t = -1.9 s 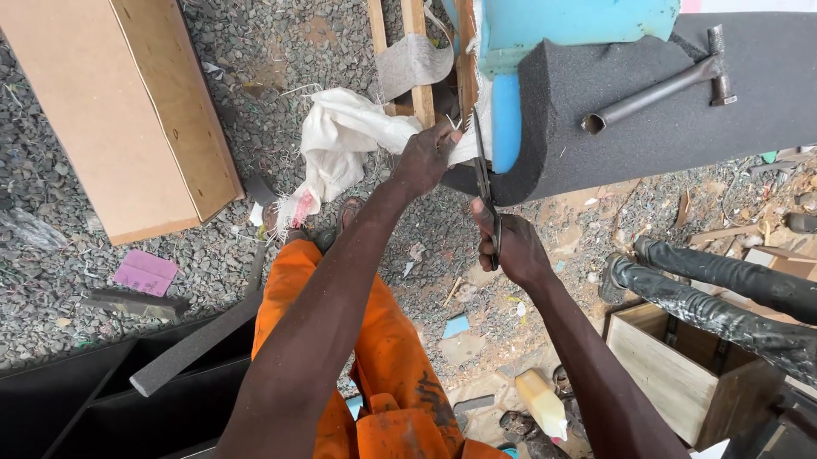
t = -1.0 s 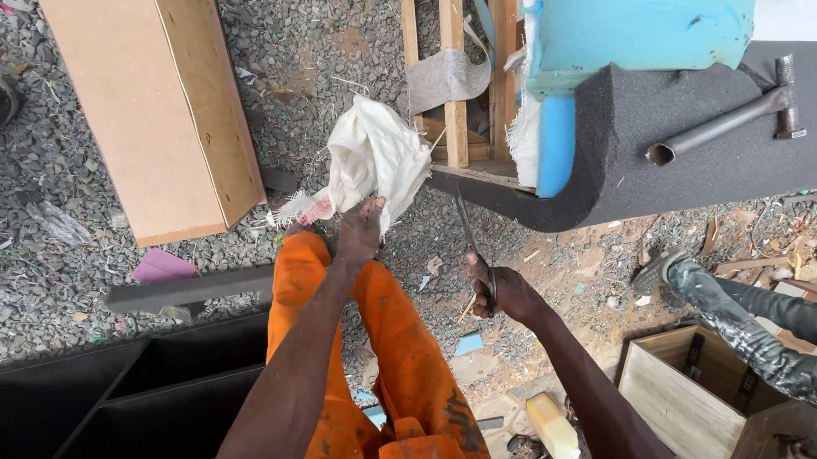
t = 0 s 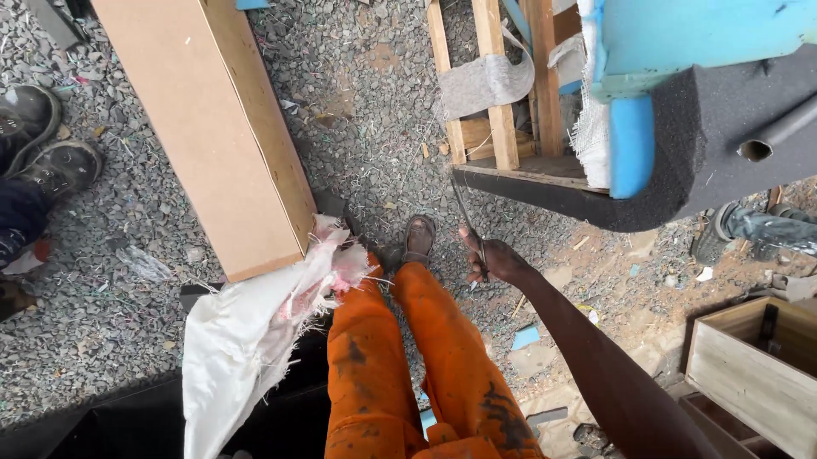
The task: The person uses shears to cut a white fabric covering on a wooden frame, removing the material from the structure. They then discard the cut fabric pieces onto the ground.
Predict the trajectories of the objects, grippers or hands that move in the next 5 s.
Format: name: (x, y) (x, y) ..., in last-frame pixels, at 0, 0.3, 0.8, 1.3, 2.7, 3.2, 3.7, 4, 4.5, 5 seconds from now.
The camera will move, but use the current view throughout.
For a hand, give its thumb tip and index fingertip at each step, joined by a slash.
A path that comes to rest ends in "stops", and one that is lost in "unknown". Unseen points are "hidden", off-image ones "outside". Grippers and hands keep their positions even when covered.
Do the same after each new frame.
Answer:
metal shears: (470, 229) (497, 211) (460, 163) (450, 135) (440, 193) (453, 195) (475, 200) (488, 138) outside outside
white woven sack piece with pink stripe: (249, 338) (255, 293) (255, 293) (255, 293) (255, 293) (255, 293) (255, 293) (255, 293) hidden hidden
long gray and tan fabric strip: (485, 84) (485, 84) (485, 84) (499, 100) (482, 106) (498, 194) (286, 398) (347, 248) outside outside
left hand: (255, 446)/(260, 443) (363, 300)/(364, 299) (433, 114)/(429, 115) (465, 109)/(472, 79) (487, 99)/(469, 116) (449, 263)/(436, 261) (282, 427)/(282, 425) (343, 258)/(342, 245) (384, 65)/(371, 47) (364, 39)/(357, 25)
right hand: (461, 230)/(466, 262) (487, 217)/(491, 248) (455, 200)/(448, 183) (430, 146)/(454, 158) (438, 206)/(445, 209) (482, 265)/(488, 264) (472, 206)/(478, 232) (475, 141)/(485, 172) (435, 5)/(455, 37) outside

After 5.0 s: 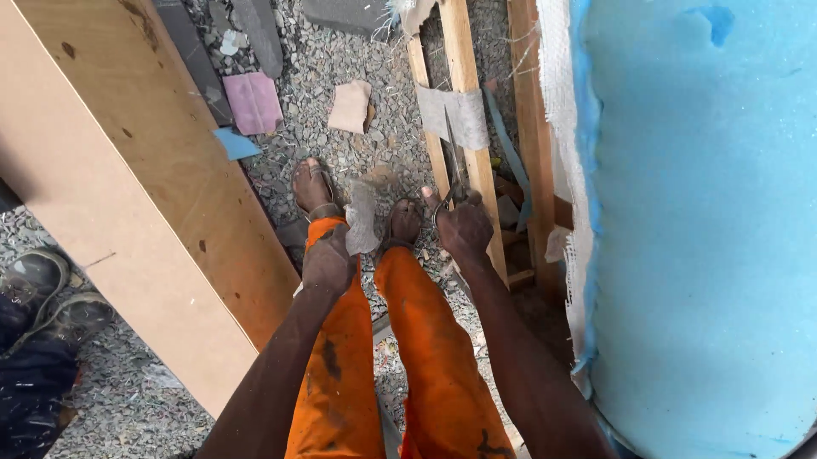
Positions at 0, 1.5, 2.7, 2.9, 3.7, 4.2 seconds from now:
metal shears: (454, 163) (532, 135) (509, 143) (511, 135) (510, 141) (513, 149)
long gray and tan fabric strip: (361, 217) (369, 140) (369, 140) (369, 140) (404, 60) (403, 71)
short gray and tan fabric strip: (453, 116) (474, 126) (369, 254) (355, 214) (420, 6) (431, 0)
frayed beige fabric scrap: (414, 13) (414, 13) (414, 13) (411, 3) outside outside
left hand: (356, 263)/(349, 240) (456, 132)/(449, 124) (356, 270)/(335, 287) (366, 182)/(345, 153) (417, 38)/outside (437, 27)/(417, 8)
right hand: (432, 196)/(474, 208) (494, 158)/(515, 171) (486, 151)/(504, 170) (482, 149)/(500, 167) (479, 154)/(499, 172) (482, 155)/(500, 174)

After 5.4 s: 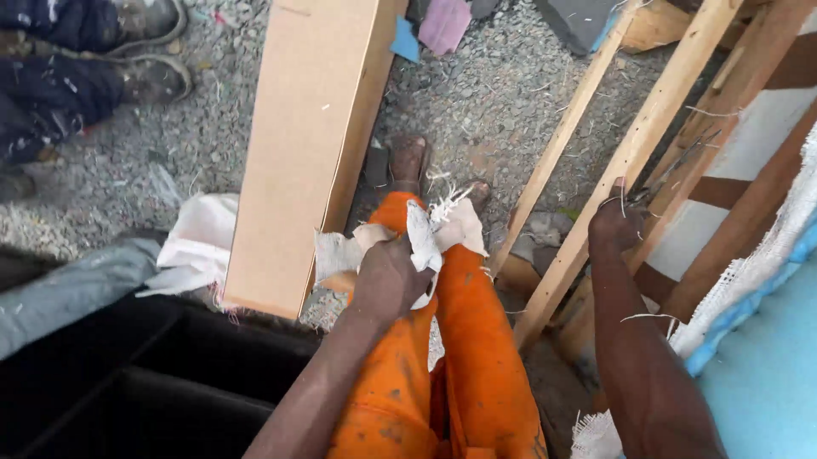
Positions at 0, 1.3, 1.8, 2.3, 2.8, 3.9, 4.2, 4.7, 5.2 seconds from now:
metal shears: (661, 181) (652, 176) (679, 148) (657, 164) (673, 147) (652, 167) (640, 173) outside outside
white woven sack piece with pink stripe: (198, 245) (198, 245) (226, 336) (208, 344) (236, 321) (358, 267) (388, 305) outside hidden
long gray and tan fabric strip: (345, 255) (326, 281) (347, 315) (228, 336) (265, 297) (338, 249) (348, 294) (479, 350) (398, 235)
long dark gray foam strip: hidden (379, 306) (392, 351) (331, 402) (292, 348) (280, 312) (288, 356) (372, 437) (275, 421)
left hand: (422, 267)/(407, 260) (307, 263)/(300, 304) (338, 294)/(336, 301) (272, 294)/(264, 293) (321, 292)/(325, 275) (385, 224)/(383, 218) (405, 261)/(403, 258) (438, 298)/(427, 285) (332, 214)/(316, 188)
right hand: (614, 181)/(633, 208) (634, 232)/(613, 176) (660, 183)/(672, 175) (646, 225)/(633, 188) (643, 191)/(650, 167) (606, 194)/(639, 203) (592, 195)/(631, 209) outside outside

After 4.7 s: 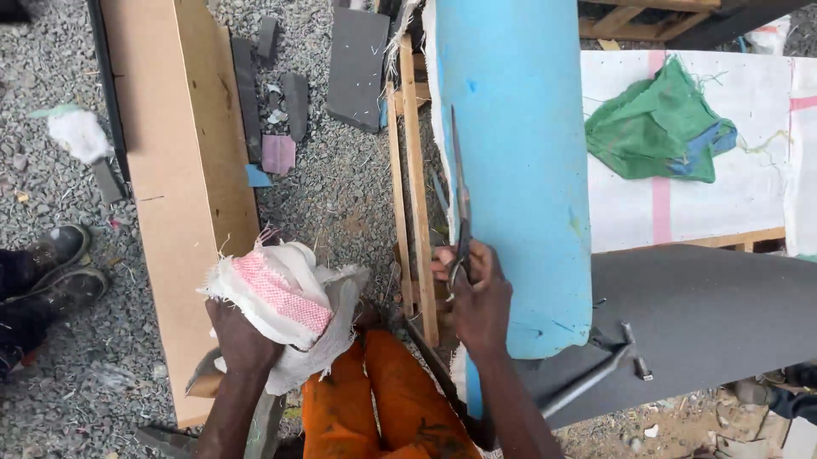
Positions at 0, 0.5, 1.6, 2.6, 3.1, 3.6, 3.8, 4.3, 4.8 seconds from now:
metal shears: (462, 210) (566, 191) hidden hidden hidden hidden hidden hidden hidden
white woven sack piece with pink stripe: (274, 296) (98, 254) (280, 104) (288, 95) (294, 105) outside outside outside outside
long gray and tan fabric strip: (325, 338) (207, 285) (293, 137) (309, 142) (314, 153) (299, 67) outside outside outside
long dark gray foam strip: (266, 425) (145, 394) (275, 201) (283, 195) (288, 205) (242, 114) outside outside hidden
wide dark gray foam slab: (357, 68) (357, 68) (361, 79) (310, 64) (315, 68) outside outside outside outside
narrow dark gray foam offcut: (296, 105) (296, 105) hidden (281, 64) (288, 69) outside outside outside outside
left hand: (294, 321)/(286, 318) (167, 291)/(158, 283) (284, 110)/(251, 111) (290, 116)/(288, 116) (287, 125)/(280, 122) outside outside outside outside
right hand: (447, 254)/(456, 248) (570, 249)/(579, 234) (358, 106)/(383, 119) (310, 101)/(328, 81) (321, 105)/(335, 95) outside outside outside outside

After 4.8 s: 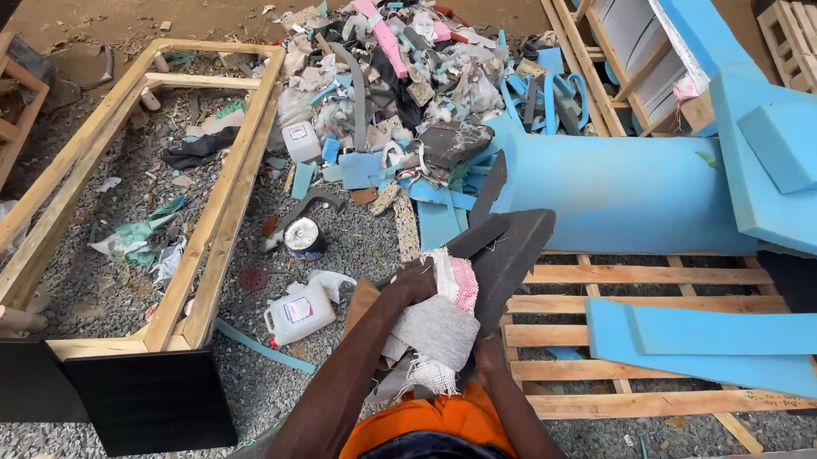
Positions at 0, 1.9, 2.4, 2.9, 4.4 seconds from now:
white woven sack piece with pink stripe: (453, 283) (443, 79) hidden hidden hidden
wide dark gray foam slab: (513, 261) (491, 77) hidden hidden hidden
right hand: (461, 327)/(474, 318) (427, 280)/(436, 286) (487, 311)/(490, 316) (440, 434)/(441, 436) outside

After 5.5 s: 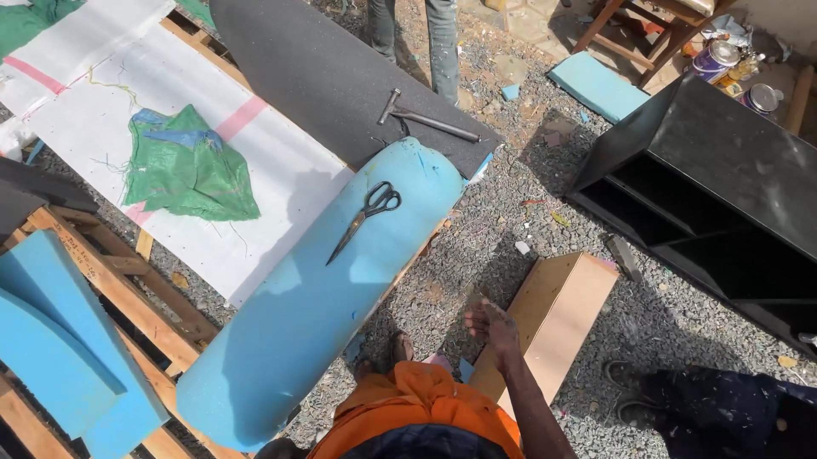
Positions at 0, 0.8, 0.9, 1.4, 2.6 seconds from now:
metal shears: (363, 217) (364, 220) (363, 213) (362, 223) (358, 261)
metal pipe-handled hammer: (428, 121) (428, 121) (428, 121) (417, 132) (391, 245)
left hand: (317, 435)/(314, 446) (348, 250)/(341, 244) (345, 243)/(343, 242) (345, 246)/(341, 248) (371, 286)/(374, 285)
right hand: (484, 302)/(473, 307) (486, 248)/(482, 249) (482, 206)/(482, 206) (443, 147)/(447, 144) (376, 265)/(368, 279)

